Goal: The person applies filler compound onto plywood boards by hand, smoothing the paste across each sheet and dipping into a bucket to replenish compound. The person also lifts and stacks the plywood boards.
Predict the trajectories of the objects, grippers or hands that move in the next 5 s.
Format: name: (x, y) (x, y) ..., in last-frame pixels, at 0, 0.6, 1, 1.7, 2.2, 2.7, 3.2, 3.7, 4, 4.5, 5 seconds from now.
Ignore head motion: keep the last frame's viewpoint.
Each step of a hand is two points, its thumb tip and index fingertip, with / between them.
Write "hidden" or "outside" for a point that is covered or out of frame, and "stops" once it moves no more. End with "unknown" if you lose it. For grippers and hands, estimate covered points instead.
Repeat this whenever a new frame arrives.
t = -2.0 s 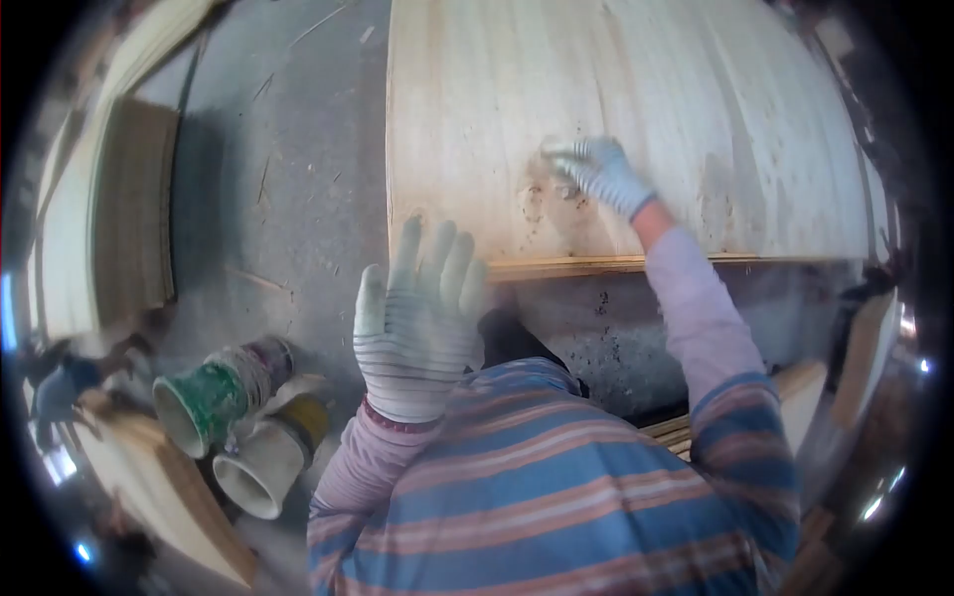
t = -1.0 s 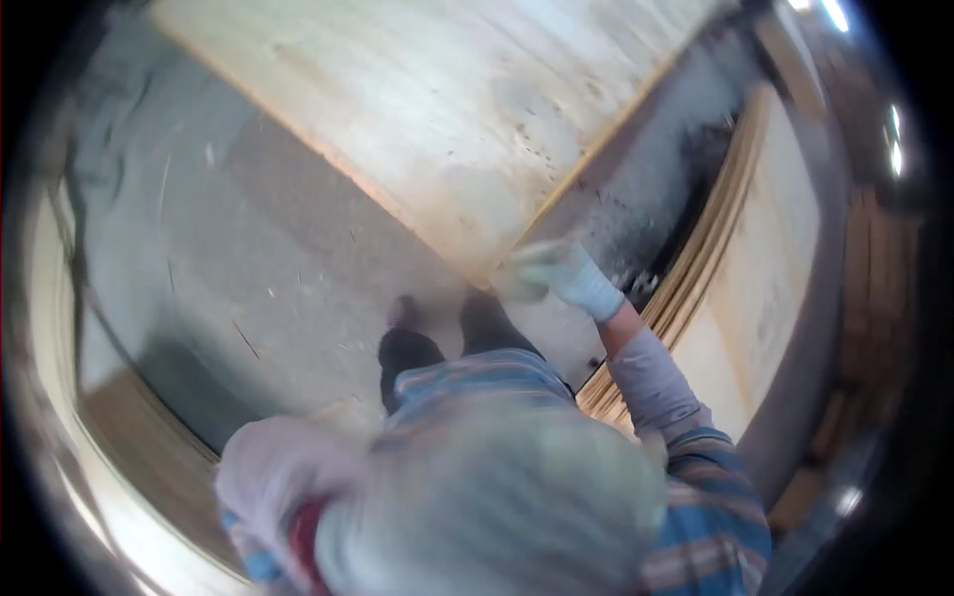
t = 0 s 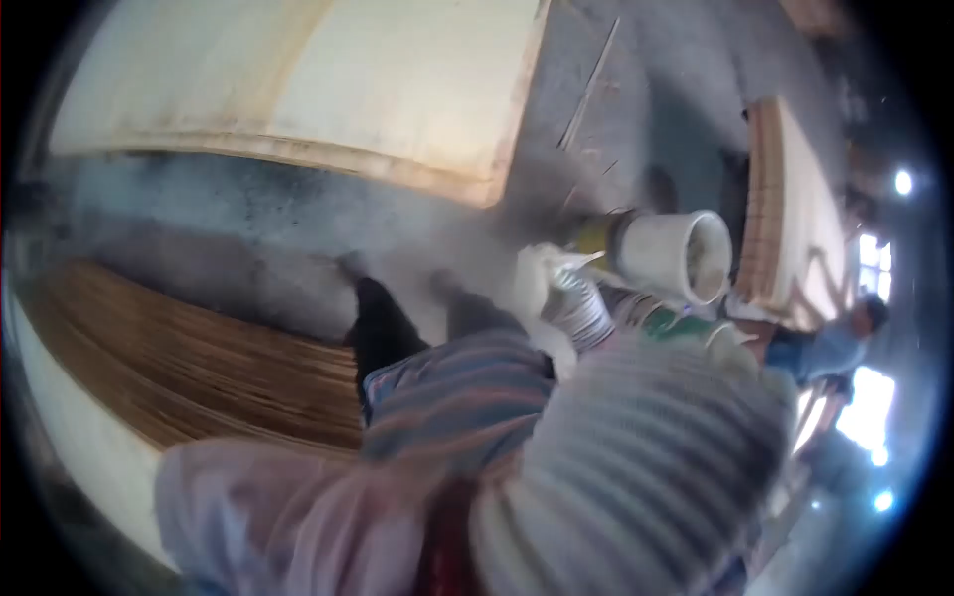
putty scraper with filler: (543, 271) (488, 124) (416, 169) (327, 99) outside (225, 124) (207, 101) (111, 119) (123, 18) (140, 34) (85, 128)
left hand: (676, 490)/(680, 447) (301, 147)/(301, 111) (284, 128)/(289, 93) (240, 69)/(242, 52) (217, 56)/(208, 49) (209, 69)/(210, 53) (146, 96)/(141, 88) (120, 91)/(124, 80) (102, 93)/(97, 92) (102, 94)/(98, 92) (79, 116)/(78, 109)
right hand: (555, 272)/(534, 259) (502, 119)/(502, 113) (427, 171)/(430, 164) (332, 92)/(335, 92) outside (227, 131)/(233, 121) (207, 104)/(211, 97) (109, 119)/(114, 117) (125, 11)/(125, 16) (138, 37)/(140, 34) (84, 130)/(87, 122)

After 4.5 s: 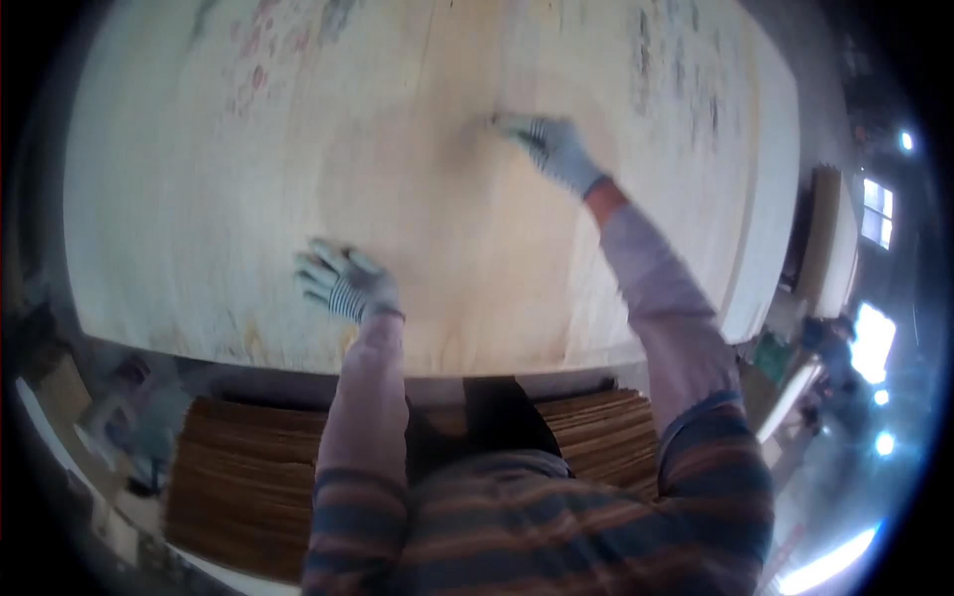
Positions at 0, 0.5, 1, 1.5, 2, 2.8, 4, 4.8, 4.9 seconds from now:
putty scraper with filler: (504, 125) (431, 375) (370, 359) (217, 369) (150, 350) hidden (92, 242) (71, 405) (77, 435)
left hand: (352, 251)/(312, 242) (250, 302)/(221, 284) (225, 302)/(194, 291) (116, 301)/(104, 287) (113, 299)/(98, 287) (67, 233)/(63, 233) (69, 246)/(76, 246) (53, 271)/(59, 253) (47, 272)/(50, 257)
right hand: (513, 139)/(501, 125) (447, 384)/(444, 366) (378, 374)/(377, 357) (217, 370)/(219, 355) (156, 362)/(146, 346) (133, 23)/(142, 16) (93, 256)/(90, 243) (68, 408)/(74, 408) (77, 442)/(80, 436)

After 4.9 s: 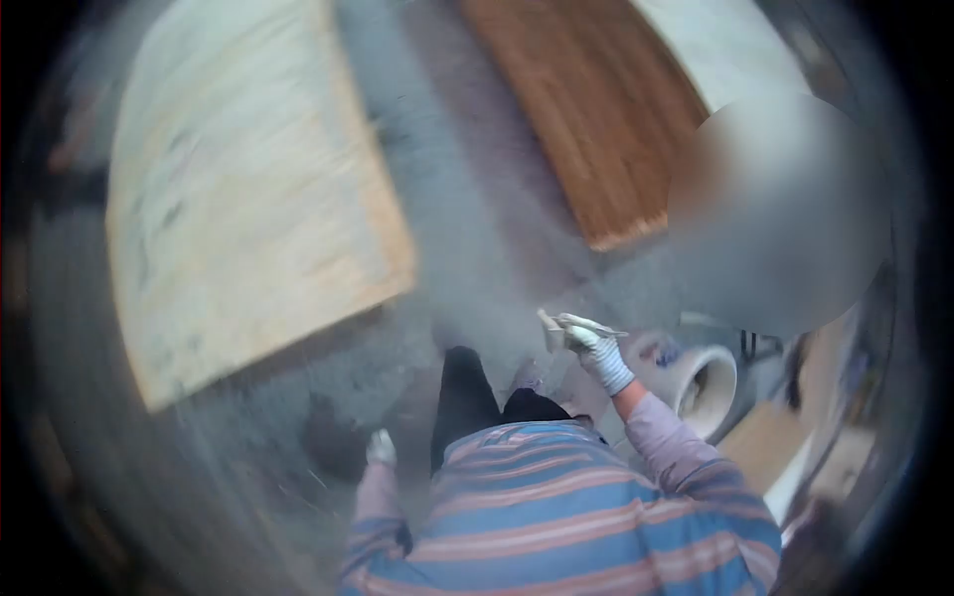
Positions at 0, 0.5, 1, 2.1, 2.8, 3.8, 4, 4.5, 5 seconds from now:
putty scraper with filler: (560, 326) (701, 394) (699, 396) hidden hidden hidden hidden hidden hidden
large plywood sheet: (238, 171) (238, 171) (238, 171) (259, 113) (183, 95) (163, 190) (167, 202) (205, 153) (227, 87)
left hand: (391, 433)/(384, 435) (466, 395)/(460, 408) (363, 296)/(371, 302) (454, 268)/(444, 270) (369, 399)/(380, 398) (401, 402)/(408, 397) (330, 396)/(336, 383) (275, 331)/(280, 320) (249, 292)/(259, 285)
right hand: (574, 327)/(562, 320) (706, 395)/(707, 390) (690, 400)/(686, 406) (536, 167)/(536, 181) (404, 246)/(404, 249) (404, 226)/(404, 232) (409, 199)/(407, 204) (593, 135)/(594, 122) (506, 179)/(509, 190)

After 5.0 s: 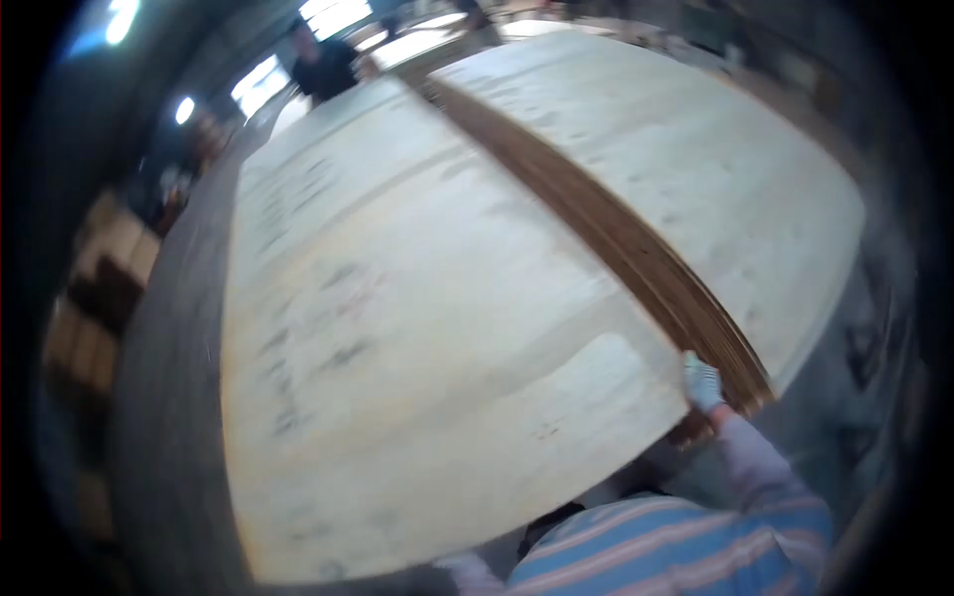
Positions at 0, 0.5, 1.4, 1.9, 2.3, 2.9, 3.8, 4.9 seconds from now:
putty scraper with filler: hidden hidden hidden (753, 567) (734, 552) (759, 540) (833, 250) (726, 226)
large plywood sheet: (410, 291) (363, 198) (744, 212) (673, 220) stops
left hand: (433, 499)/(443, 492) (601, 346)/(597, 346) (732, 348)/(742, 367) (750, 330)/(742, 342) (736, 340)/(739, 326) (783, 345)/(782, 319) (704, 203)/(696, 187) (618, 151)/(615, 138)
right hand: (689, 359)/(690, 368) (649, 402)/(628, 420) (742, 424)/(726, 428) (756, 563)/(747, 566) (732, 555)/(730, 555) (761, 526)/(757, 530) (841, 240)/(842, 242) (734, 227)/(738, 222)

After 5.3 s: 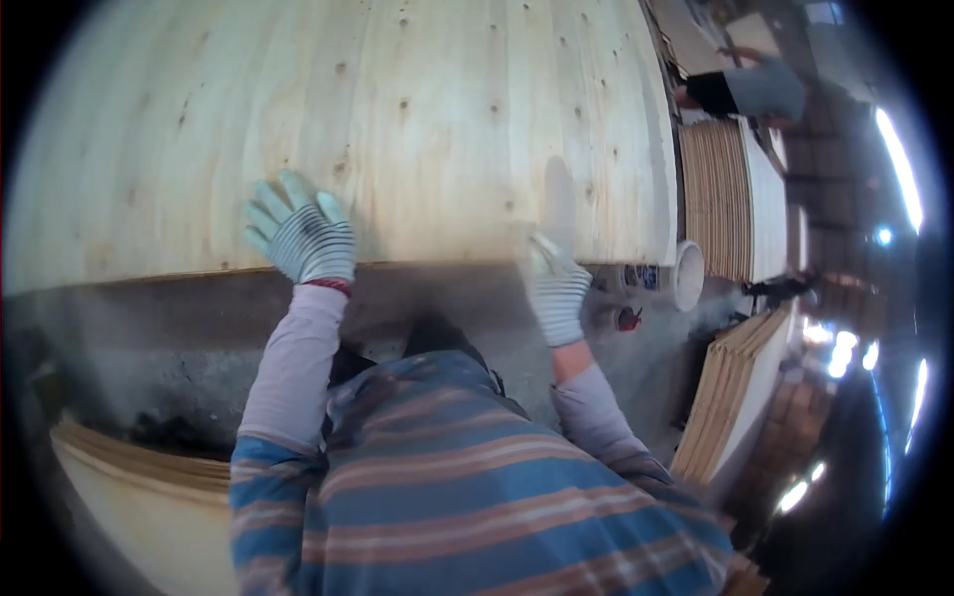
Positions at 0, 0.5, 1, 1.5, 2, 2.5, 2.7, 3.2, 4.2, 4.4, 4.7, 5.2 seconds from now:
putty scraper with filler: (534, 247) (302, 43) outside (177, 294) (106, 202) (25, 280) hidden hidden hidden hidden hidden hidden
left hand: (322, 199)/(284, 175) (101, 171)/(84, 164) (99, 166)/(83, 159) (103, 176)/(92, 156) (33, 248)/(26, 236) unknown
right hand: (532, 253)/(535, 239) (320, 17)/(314, 11) outside (185, 300)/(190, 277) (102, 194)/(108, 184) (21, 268)/(26, 256) unknown

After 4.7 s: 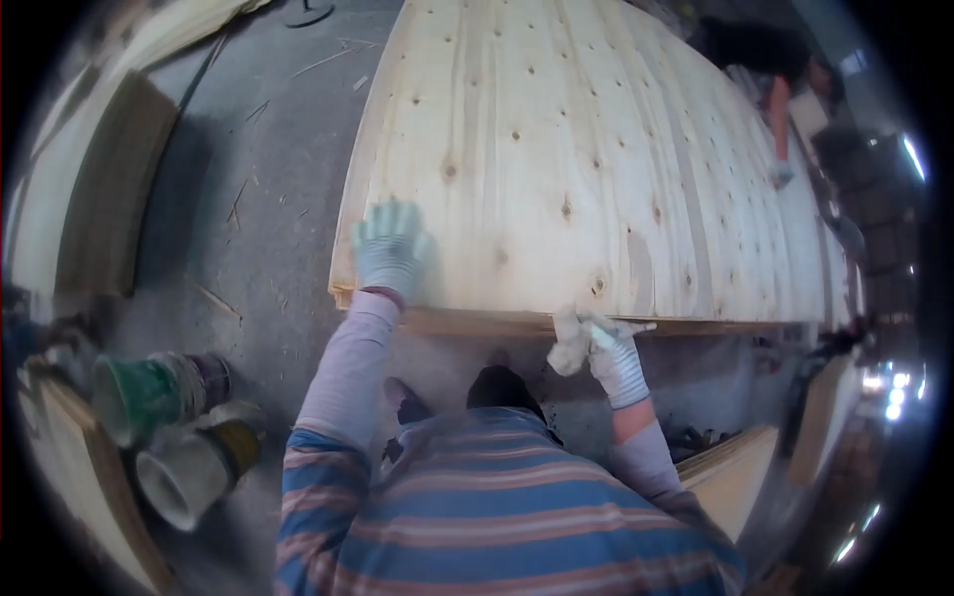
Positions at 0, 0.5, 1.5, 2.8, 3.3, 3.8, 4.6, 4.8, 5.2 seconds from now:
putty scraper with filler: (575, 335) (505, 232) (336, 561) outside (568, 544) (596, 551) (701, 535) (681, 563) (695, 532)
left hand: (421, 238)/(408, 204) (366, 209)/(352, 187) (459, 569)/(472, 577) (600, 553)/(613, 550) (598, 556)/(607, 559) (661, 510)/(670, 510) (723, 489)/(726, 491) (725, 483)/(730, 484) (726, 484)/(731, 485)
right hand: (586, 326)/(577, 316) (500, 239)/(490, 229) (333, 568)/(338, 569) outside (566, 542)/(568, 546) (592, 557)/(589, 557) (700, 541)/(697, 542) (680, 566)/(678, 565) (696, 533)/(692, 533)

